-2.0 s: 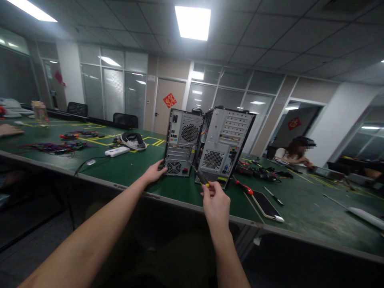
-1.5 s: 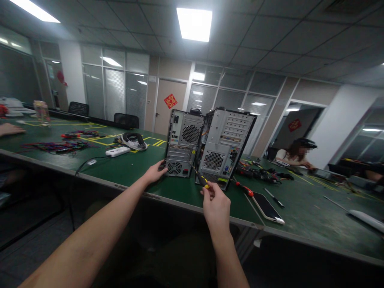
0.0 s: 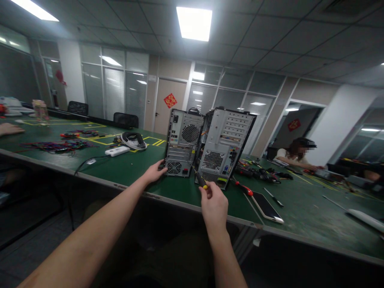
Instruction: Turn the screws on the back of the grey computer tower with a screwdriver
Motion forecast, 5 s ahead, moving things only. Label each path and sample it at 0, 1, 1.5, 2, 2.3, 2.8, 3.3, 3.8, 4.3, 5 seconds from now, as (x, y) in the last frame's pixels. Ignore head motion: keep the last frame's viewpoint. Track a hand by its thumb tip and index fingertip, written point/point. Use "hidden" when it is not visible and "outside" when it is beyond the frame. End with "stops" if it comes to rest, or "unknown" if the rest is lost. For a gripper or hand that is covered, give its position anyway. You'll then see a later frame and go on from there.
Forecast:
right hand: (202, 184)/(203, 187) (202, 184)/(202, 187) (202, 185)/(203, 186) (201, 184)/(203, 188) (202, 185)/(203, 185) (200, 185)/(202, 188) (206, 188)/(204, 180) (205, 186)/(203, 181) (208, 188)/(204, 185) (204, 186)/(202, 185)

